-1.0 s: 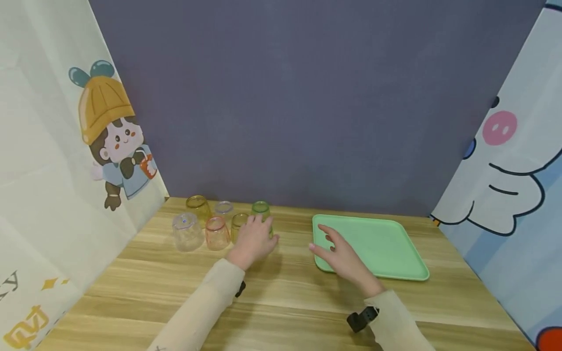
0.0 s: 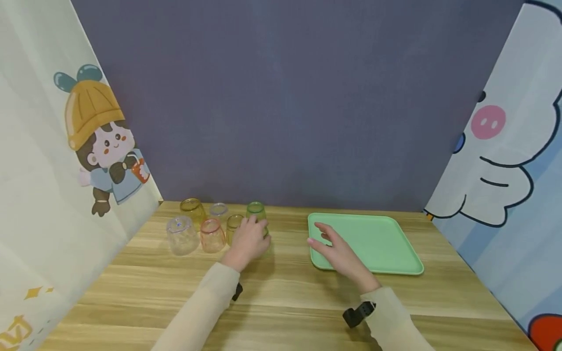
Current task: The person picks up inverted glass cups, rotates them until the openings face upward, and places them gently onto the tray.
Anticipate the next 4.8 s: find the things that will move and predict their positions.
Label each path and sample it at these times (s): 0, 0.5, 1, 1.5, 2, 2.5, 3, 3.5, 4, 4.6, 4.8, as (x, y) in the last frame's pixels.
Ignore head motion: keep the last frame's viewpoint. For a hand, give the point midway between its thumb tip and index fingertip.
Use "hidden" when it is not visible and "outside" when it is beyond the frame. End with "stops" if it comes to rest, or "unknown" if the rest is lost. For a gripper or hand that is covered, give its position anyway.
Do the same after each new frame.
green ribbed glass cup: (262, 239) (264, 241) (272, 240) (283, 237) (290, 238) (292, 234) (296, 234) (297, 237) (296, 238) (301, 239) (304, 239)
left hand: (270, 231) (269, 231) (275, 229) (283, 228) (284, 227) (285, 224) (288, 226) (287, 227) (287, 231) (279, 231) (273, 229)

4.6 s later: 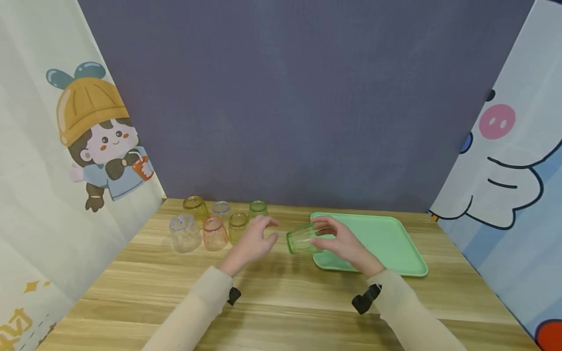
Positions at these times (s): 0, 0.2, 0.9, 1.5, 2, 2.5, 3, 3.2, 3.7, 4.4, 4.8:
green ribbed glass cup: (304, 239) (307, 239) (321, 235) (330, 234) (337, 233) (346, 232) (361, 229) (367, 228) (378, 225) (384, 221) (386, 219)
left hand: (281, 230) (276, 229) (256, 218) (251, 217) (251, 219) (248, 227) (250, 227) (249, 229) (252, 222) stops
right hand: (314, 231) (314, 232) (325, 227) (329, 229) (337, 228) (345, 227) (360, 223) (365, 222) (379, 218) (385, 214) (385, 213)

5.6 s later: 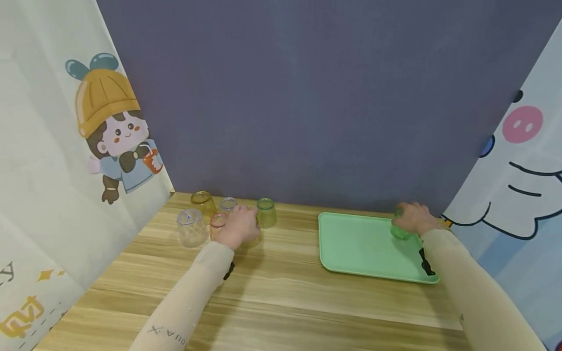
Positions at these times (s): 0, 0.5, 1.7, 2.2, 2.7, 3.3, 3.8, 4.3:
green ribbed glass cup: (401, 223) (400, 222) (400, 220) (399, 204) (407, 202) stops
small yellow glass cup: hidden hidden hidden (259, 220) (264, 220) (272, 218) (278, 220) (288, 221)
left hand: (260, 218) (261, 218) (260, 219) (266, 211) (269, 213) (273, 212) (276, 209) (282, 210)
right hand: (401, 215) (400, 212) (404, 211) (398, 201) (393, 204) (379, 204) (370, 207) (361, 212)

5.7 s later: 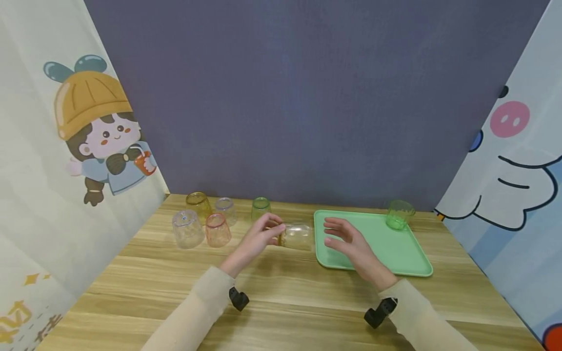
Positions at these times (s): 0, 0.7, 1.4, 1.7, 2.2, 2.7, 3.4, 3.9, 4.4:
small yellow glass cup: (296, 237) (304, 240) (306, 241) (308, 242) (310, 245) (318, 244) (329, 241) (341, 240) (354, 242)
left hand: (285, 225) (293, 229) (297, 233) (298, 235) (298, 241) (288, 239) (263, 227) (241, 226) (230, 222)
right hand: (328, 231) (322, 232) (320, 236) (321, 236) (321, 238) (328, 238) (334, 235) (342, 236) (353, 238)

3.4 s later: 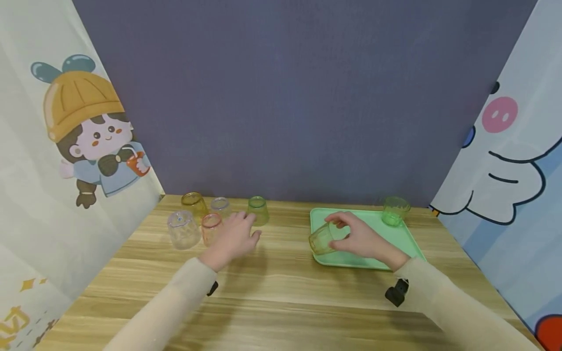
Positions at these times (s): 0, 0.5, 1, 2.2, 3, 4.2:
small yellow glass cup: (325, 239) (337, 237) (349, 239) (379, 238) (395, 235) (405, 233)
left hand: (259, 226) (238, 225) (226, 221) (221, 219) (220, 219) (226, 220)
right hand: (330, 233) (338, 233) (348, 235) (376, 233) (392, 227) (403, 224)

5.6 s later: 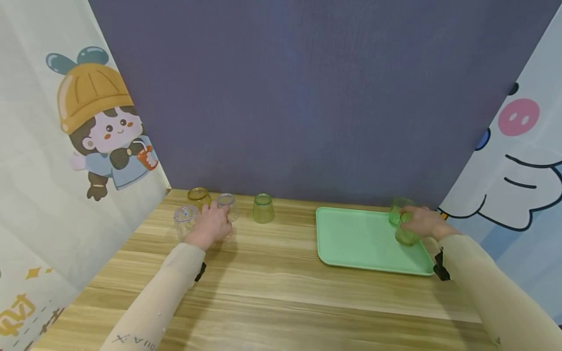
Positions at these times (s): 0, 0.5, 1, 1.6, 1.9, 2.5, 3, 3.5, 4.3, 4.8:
pink glass cup: hidden hidden hidden hidden hidden hidden (231, 226) (242, 223) (253, 221) (263, 224)
left hand: (230, 215) (230, 214) (230, 215) (230, 215) (230, 215) (233, 217) (238, 213) (241, 212) (252, 211) (259, 211)
right hand: (406, 219) (406, 220) (408, 221) (409, 221) (407, 220) (405, 217) (402, 217) (387, 216) (371, 218) (362, 220)

